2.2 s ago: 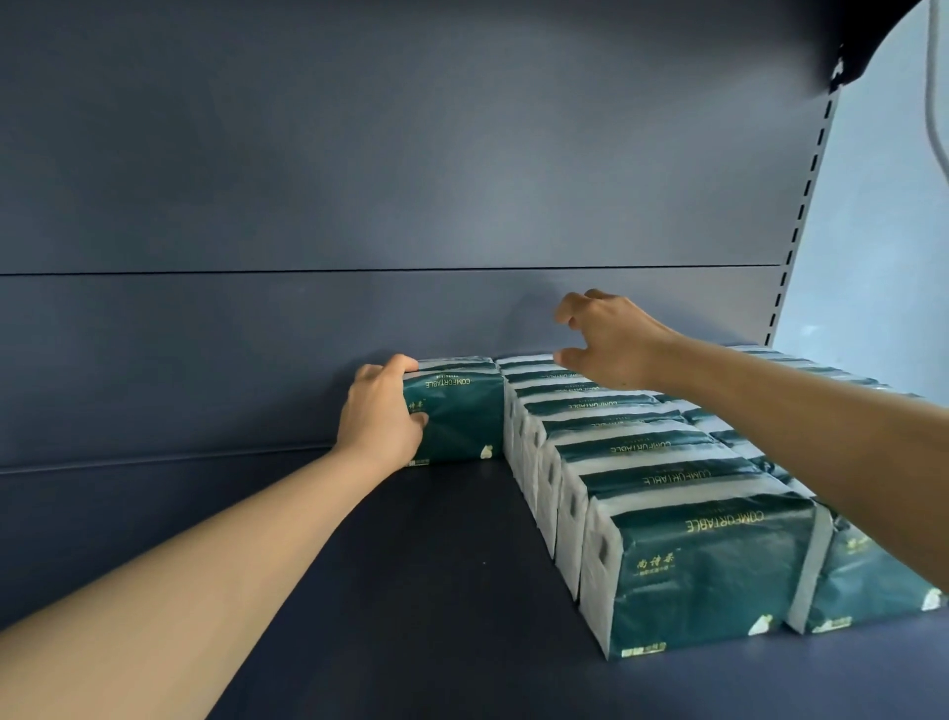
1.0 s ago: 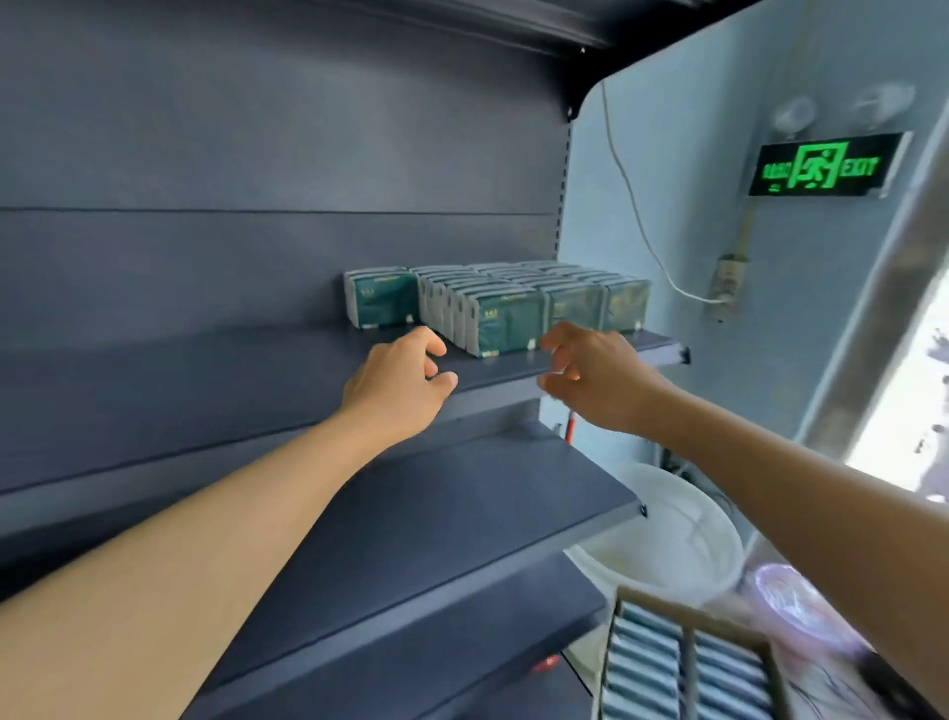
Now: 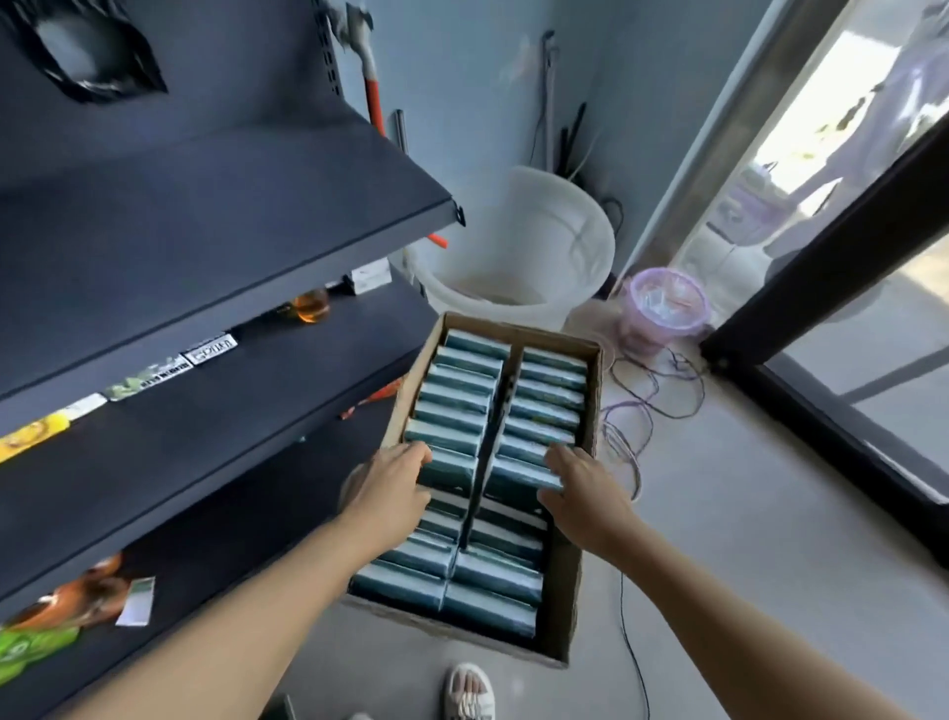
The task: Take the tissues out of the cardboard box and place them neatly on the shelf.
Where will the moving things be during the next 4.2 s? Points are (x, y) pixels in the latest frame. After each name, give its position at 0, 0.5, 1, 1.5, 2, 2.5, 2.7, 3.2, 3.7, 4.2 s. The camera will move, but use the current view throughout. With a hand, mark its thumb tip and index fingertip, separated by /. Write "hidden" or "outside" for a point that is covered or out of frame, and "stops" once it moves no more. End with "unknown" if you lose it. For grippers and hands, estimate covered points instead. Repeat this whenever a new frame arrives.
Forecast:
green tissue pack: (445, 469) (446, 472) (443, 454) (318, 344) outside hidden hidden hidden outside outside
green tissue pack: (519, 484) (514, 481) (515, 472) (485, 337) hidden hidden hidden hidden hidden hidden
left hand: (425, 483)/(432, 453) (418, 477)/(441, 443) (429, 441)/(431, 423) (290, 309)/(284, 291) unknown
right hand: (539, 483)/(543, 451) (534, 490)/(532, 459) (529, 461)/(538, 436) (514, 304)/(513, 278) outside unknown

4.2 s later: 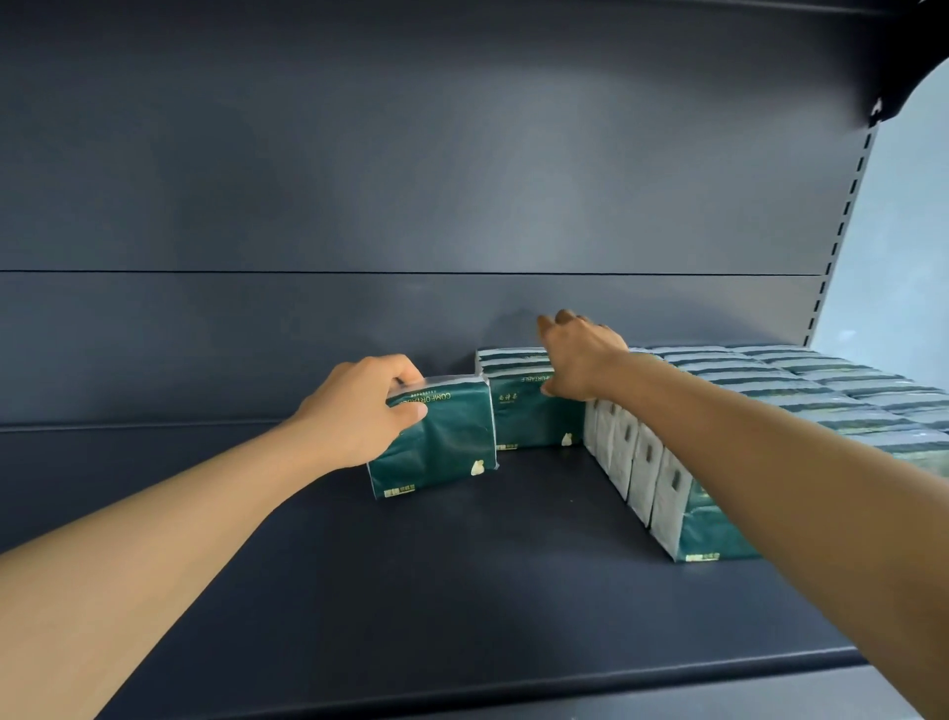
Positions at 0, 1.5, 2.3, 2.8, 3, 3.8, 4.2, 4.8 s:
green tissue pack: (433, 436) (541, 426) stops
left hand: (422, 404)/(425, 396) (515, 374)/(506, 328) outside outside outside outside outside outside
right hand: (544, 379)/(544, 331) (648, 346)/(649, 291) outside unknown

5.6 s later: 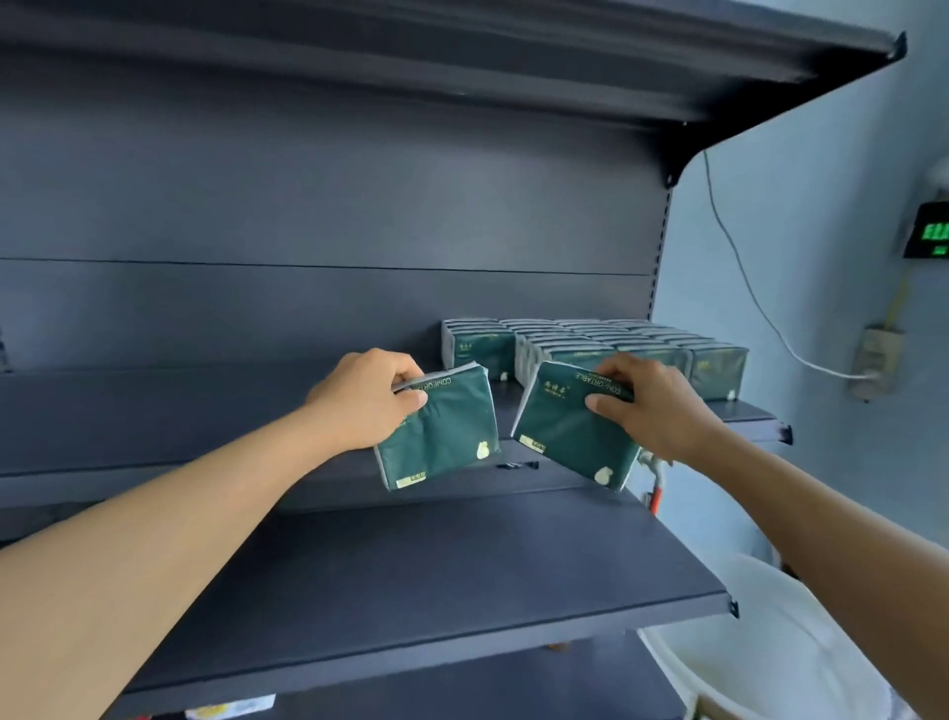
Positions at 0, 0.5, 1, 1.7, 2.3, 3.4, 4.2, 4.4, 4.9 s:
green tissue pack: (436, 428) (414, 375) (414, 372) (469, 361) (499, 368) stops
green tissue pack: (578, 425) (495, 333) (490, 349) (517, 324) (517, 324) hidden hidden hidden hidden
left hand: (421, 391)/(427, 392) (404, 352)/(408, 355) (403, 353)/(409, 352) (462, 341)/(465, 336) (481, 369)/(475, 325) (530, 412)/(522, 381) outside outside outside
right hand: (585, 393)/(588, 381) (496, 326)/(499, 318) (486, 353)/(489, 326) (522, 310)/(523, 285) (541, 323)/(546, 298) (635, 416)/(641, 382) outside outside outside

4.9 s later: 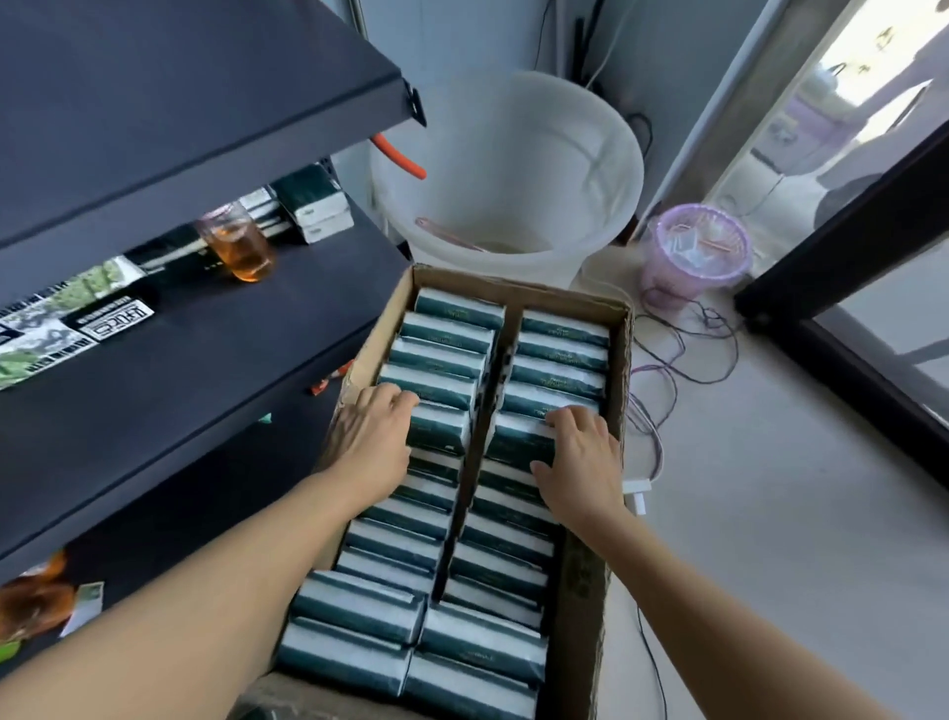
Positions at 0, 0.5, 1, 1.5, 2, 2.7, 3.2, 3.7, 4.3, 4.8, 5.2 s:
green tissue pack: (429, 428) (432, 425) (285, 357) hidden hidden hidden hidden hidden hidden hidden hidden
green tissue pack: (525, 441) (523, 440) (471, 324) hidden hidden hidden hidden hidden hidden hidden hidden
left hand: (405, 440)/(416, 395) (411, 418)/(415, 394) (204, 330)/(192, 298) unknown
right hand: (537, 452)/(548, 407) (538, 437)/(551, 411) (499, 275)/(512, 239) unknown

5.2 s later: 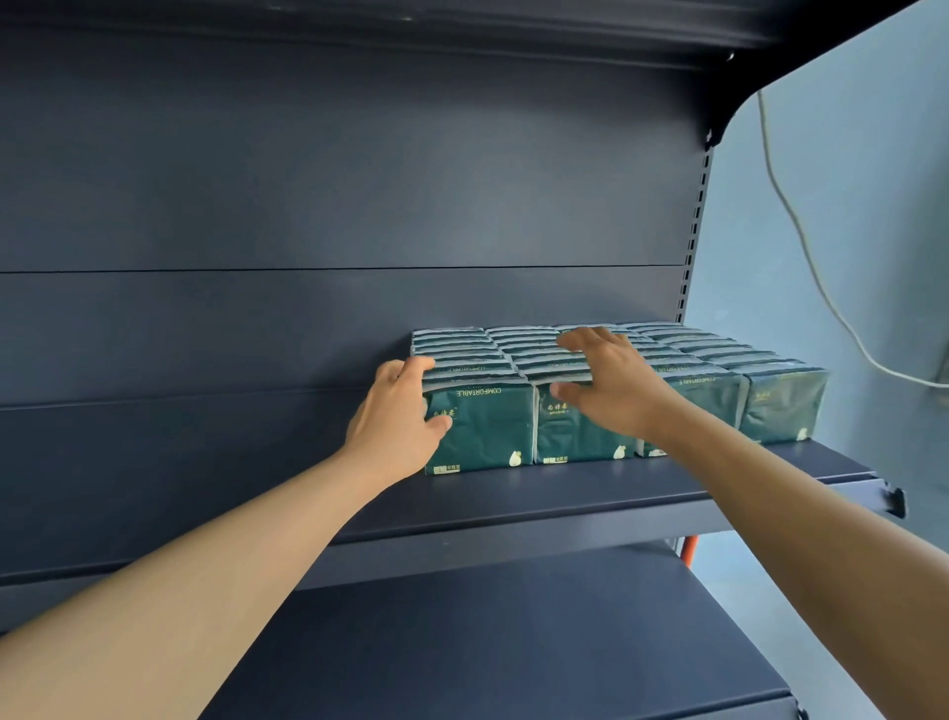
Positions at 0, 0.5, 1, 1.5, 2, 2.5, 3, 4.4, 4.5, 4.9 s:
green tissue pack: hidden hidden outside outside outside outside outside (84, 597) (67, 554) (174, 407)
green tissue pack: hidden hidden outside outside outside outside outside (237, 704) (185, 590) (245, 328)
left hand: (446, 412)/(431, 357) (450, 427)/(444, 379) outside outside outside outside outside (77, 522)/(87, 517) (65, 483)/(74, 478) (168, 367)/(177, 362)
right hand: (548, 381)/(556, 332) (619, 441)/(639, 383) outside outside outside outside outside (411, 494)/(416, 453) (373, 434)/(385, 403) (331, 299)/(340, 280)

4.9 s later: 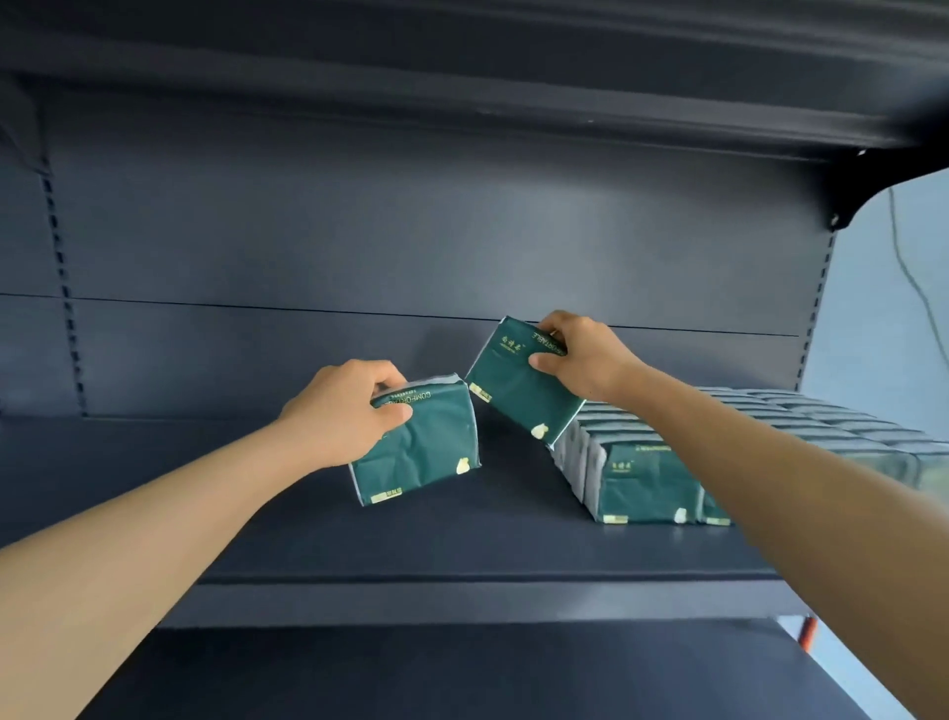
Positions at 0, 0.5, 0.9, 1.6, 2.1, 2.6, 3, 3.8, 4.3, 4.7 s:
green tissue pack: (415, 441) (429, 409) (434, 414) (481, 407) (514, 416) (513, 416) (511, 418) (511, 418) (511, 418) hidden
green tissue pack: (526, 382) (505, 372) (507, 391) (544, 365) (544, 365) (544, 365) (544, 365) hidden hidden hidden
left hand: (407, 405)/(411, 400) (424, 387)/(427, 385) (430, 394)/(434, 388) (477, 389)/(478, 383) (498, 410)/(498, 371) (496, 408)/(492, 376) (497, 396)/(481, 360) (557, 526)/(556, 492) outside outside
right hand: (529, 353)/(532, 336) (497, 373)/(494, 359) (504, 392)/(502, 368) (539, 339)/(539, 330) (575, 360)/(579, 342) (582, 372)/(584, 351) (591, 370)/(594, 346) (703, 564)/(707, 520) outside outside

